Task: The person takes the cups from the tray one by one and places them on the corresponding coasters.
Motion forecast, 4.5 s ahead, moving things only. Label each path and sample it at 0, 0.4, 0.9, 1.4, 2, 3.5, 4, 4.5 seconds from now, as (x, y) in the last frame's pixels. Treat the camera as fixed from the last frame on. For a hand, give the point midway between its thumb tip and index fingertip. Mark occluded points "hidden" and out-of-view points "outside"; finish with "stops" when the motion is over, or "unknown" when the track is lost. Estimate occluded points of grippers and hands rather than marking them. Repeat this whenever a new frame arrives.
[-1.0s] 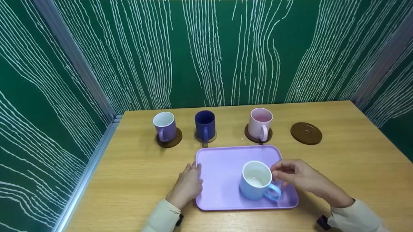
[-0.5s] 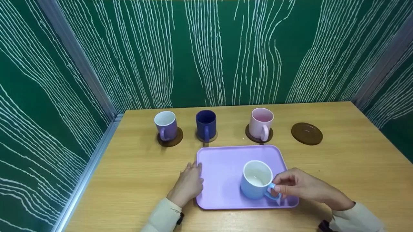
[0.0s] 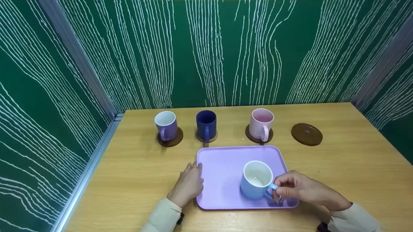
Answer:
light blue mug: (257, 180) (256, 180) (255, 176) (267, 149) (292, 116) (314, 116) (313, 122) hidden
right hand: (284, 192) (283, 191) (284, 185) (294, 163) (314, 132) (330, 124) (326, 130) unknown

